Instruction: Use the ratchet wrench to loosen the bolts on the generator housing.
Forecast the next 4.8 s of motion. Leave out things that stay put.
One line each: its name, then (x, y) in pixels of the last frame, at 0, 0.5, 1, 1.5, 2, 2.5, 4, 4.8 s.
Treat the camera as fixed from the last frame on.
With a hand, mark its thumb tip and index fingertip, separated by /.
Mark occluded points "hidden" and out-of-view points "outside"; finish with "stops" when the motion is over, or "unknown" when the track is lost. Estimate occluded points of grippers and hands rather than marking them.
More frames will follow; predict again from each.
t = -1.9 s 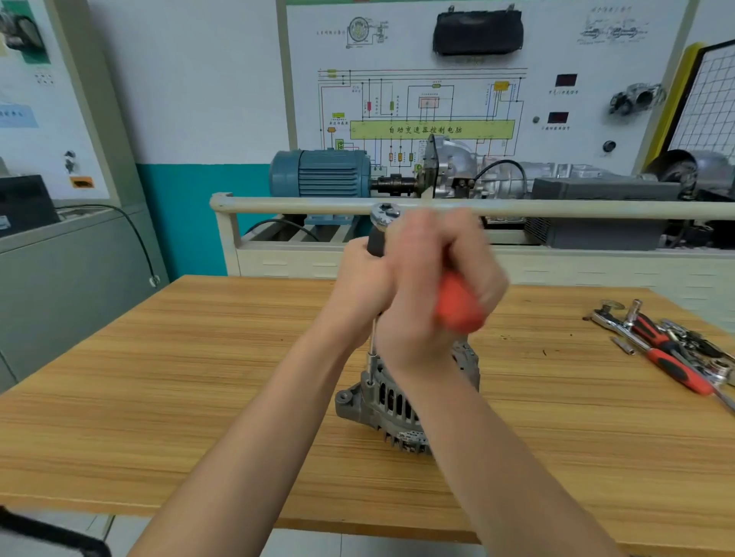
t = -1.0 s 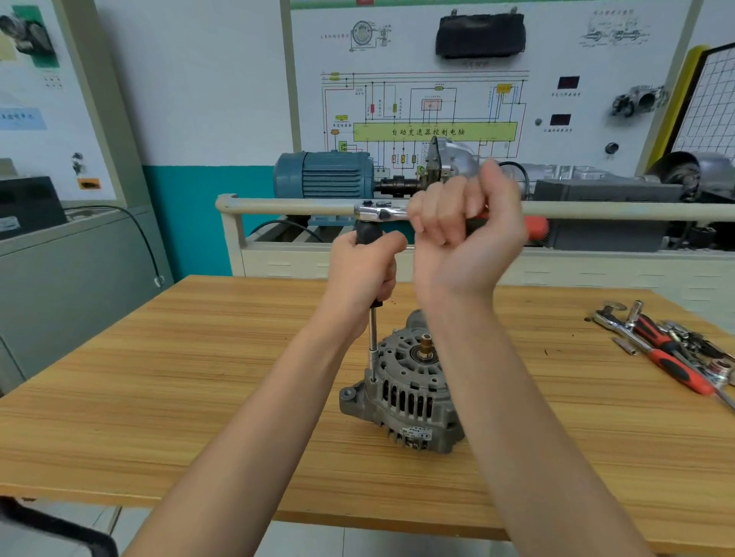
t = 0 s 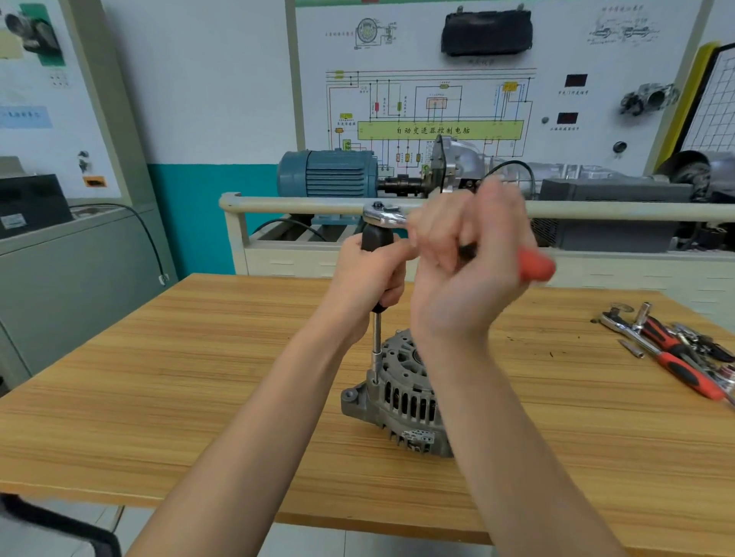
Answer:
red-handled ratchet wrench with black socket extension: (379, 227) (394, 227) (381, 225) (392, 227) (385, 223) stops
left hand: (412, 251)/(395, 263) (436, 259)/(410, 268) (418, 239)/(393, 253) (431, 262)/(401, 267) (417, 236)/(397, 250) (434, 258)/(397, 270) (416, 243)/(401, 252) (405, 234)/(395, 245)
right hand: (466, 178)/(457, 242) (460, 175)/(484, 211) (461, 170)/(466, 215) (452, 168)/(477, 206) (436, 193)/(435, 241) (438, 169)/(464, 204) (447, 177)/(455, 228) (456, 178)/(456, 225)

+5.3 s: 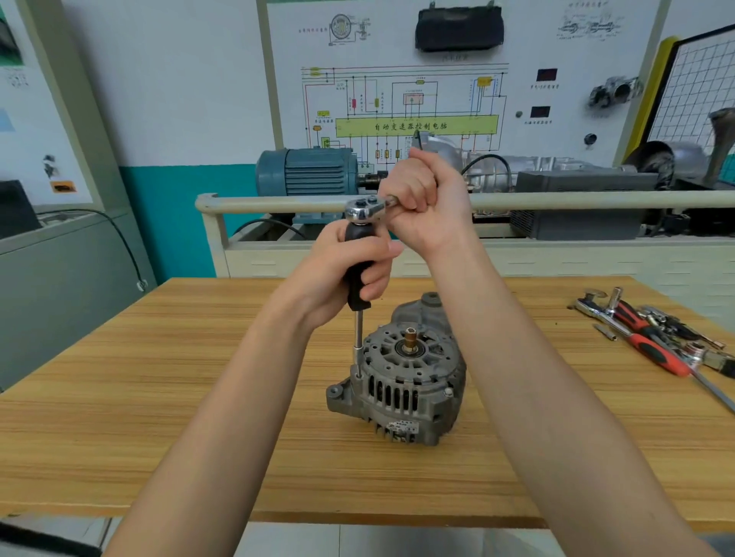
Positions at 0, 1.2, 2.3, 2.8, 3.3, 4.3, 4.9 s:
red-handled ratchet wrench with black socket extension: (361, 224) (345, 217) (344, 219) (348, 218) (356, 219) (354, 212) (350, 218)
left hand: (405, 255)/(374, 264) (381, 231)/(357, 237) (376, 203)/(392, 237) (398, 238)/(363, 256) (394, 226)/(372, 245) (394, 228)/(374, 235) (376, 203)/(404, 234)
right hand: (409, 156)/(439, 191) (436, 153)/(439, 215) (348, 194)/(338, 229) (420, 159)/(442, 191) (403, 161)/(424, 206) (450, 140)/(455, 195) (376, 189)/(358, 230)

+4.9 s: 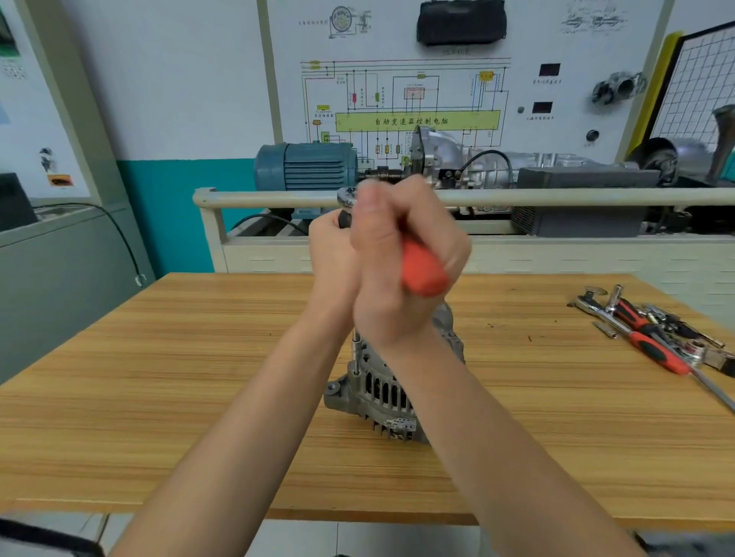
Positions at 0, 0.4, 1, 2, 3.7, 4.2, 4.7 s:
left hand: (375, 198)/(403, 229) (395, 233)/(372, 242) (399, 204)/(395, 237) (391, 231)/(368, 235) (384, 207)/(372, 229) (391, 226)/(356, 234) (378, 206)/(364, 213)
right hand: (373, 182)/(354, 224) (437, 155)/(454, 191) (394, 166)/(404, 210) (437, 139)/(445, 199) unknown

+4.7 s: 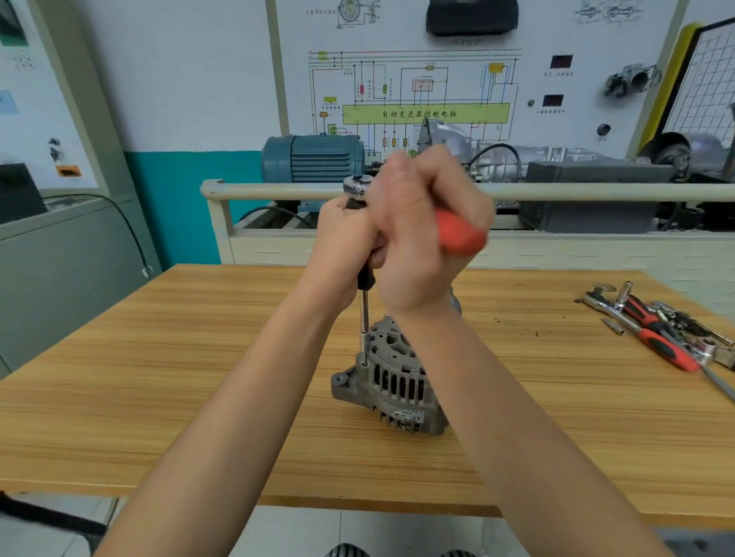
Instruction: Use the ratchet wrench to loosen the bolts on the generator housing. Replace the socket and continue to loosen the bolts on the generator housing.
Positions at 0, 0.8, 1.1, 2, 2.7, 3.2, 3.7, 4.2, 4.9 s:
red-handled ratchet wrench with black socket extension: (357, 196) (362, 200) (353, 201) (357, 203) (281, 194) (282, 237) (297, 235) (340, 233) (413, 241)
long thin metal bolt: hidden hidden hidden hidden hidden (360, 368) (362, 345) (471, 293) (526, 363)
left hand: (390, 197)/(377, 203) (395, 196)/(400, 227) (396, 229)/(373, 233) (391, 220)/(366, 234) (318, 205)/(298, 224) (315, 247)/(297, 261) (329, 245)/(312, 259) (372, 237)/(353, 255) (434, 242)/(416, 262)
right hand: (384, 158)/(383, 187) (390, 169)/(376, 206) (453, 129)/(460, 187) (438, 142)/(431, 162) (339, 323)/(339, 316) (347, 358)/(345, 357) (365, 324)/(349, 323) (476, 282)/(479, 271) (526, 381)/(519, 375)

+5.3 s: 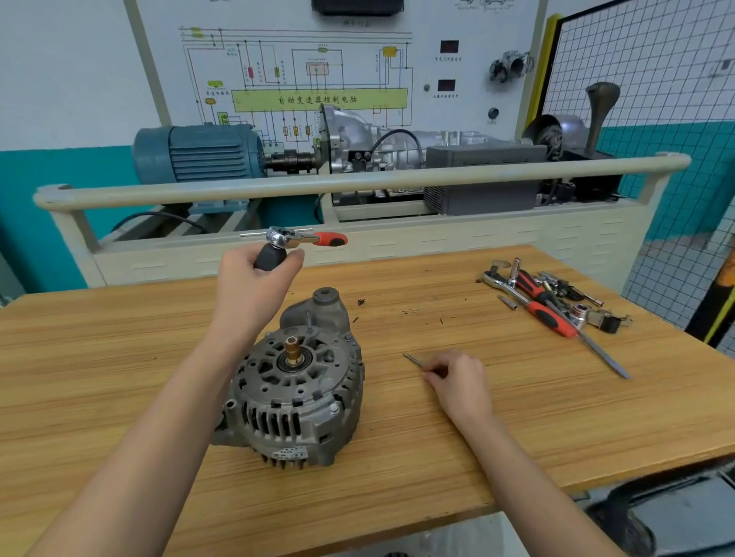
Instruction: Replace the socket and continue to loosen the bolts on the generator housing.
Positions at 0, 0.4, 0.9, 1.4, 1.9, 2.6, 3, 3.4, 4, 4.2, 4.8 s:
red-handled ratchet wrench with black socket extension: (273, 249) (241, 233) (209, 165) (302, 239) (308, 240) (312, 235) (282, 255) (296, 243) (277, 249) (274, 254) (286, 247)
gray metal generator (alternator): (295, 382) (295, 382) (295, 382) (295, 382) (295, 382) (307, 404) (310, 411) (301, 419) stops
left hand: (300, 248)/(278, 274) (273, 230)/(257, 255) (282, 174)/(241, 224) (349, 246)/(322, 285) (354, 248)/(322, 283) (362, 261)/(317, 290) (338, 267)/(294, 307) (349, 279)/(316, 305) (327, 272)/(295, 291) (331, 276)/(300, 297) (338, 270)/(304, 294)
right hand: (425, 373)/(422, 367) (427, 337)/(421, 328) (347, 50)/(326, 83) (398, 137)/(398, 163) (409, 149)/(404, 168) (443, 162)/(436, 186) (391, 159)/(388, 182) (328, 164)/(342, 179) (438, 162)/(428, 214) (433, 157)/(429, 206) (329, 157)/(354, 181)

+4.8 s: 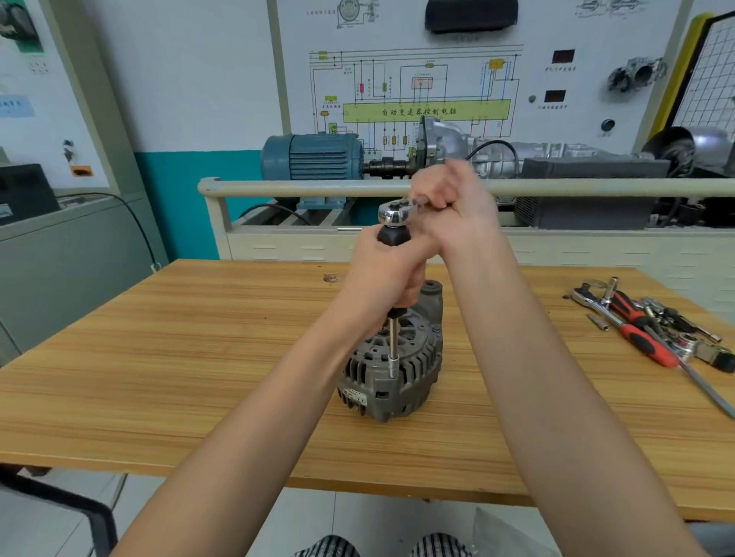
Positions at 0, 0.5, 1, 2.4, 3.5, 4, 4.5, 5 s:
red-handled ratchet wrench with black socket extension: (395, 227) (396, 231) (347, 222) (370, 222) (364, 224) (348, 222) (350, 220) (338, 225)
gray metal generator (alternator): (394, 357) (394, 357) (384, 361) (377, 357) stops
left hand: (435, 249)/(410, 260) (422, 252)/(401, 260) (384, 244)/(357, 251) (408, 250)/(372, 261) (405, 247)/(366, 262) (395, 241)/(363, 252) (395, 243)/(357, 249) (388, 249)/(351, 259)
right hand: (437, 159)/(457, 179) (547, 189)/(534, 227) (454, 163)/(459, 187) (399, 168)/(416, 183) (414, 155)/(435, 182) (474, 158)/(473, 202) (445, 162)/(460, 186) (424, 156)/(441, 180)

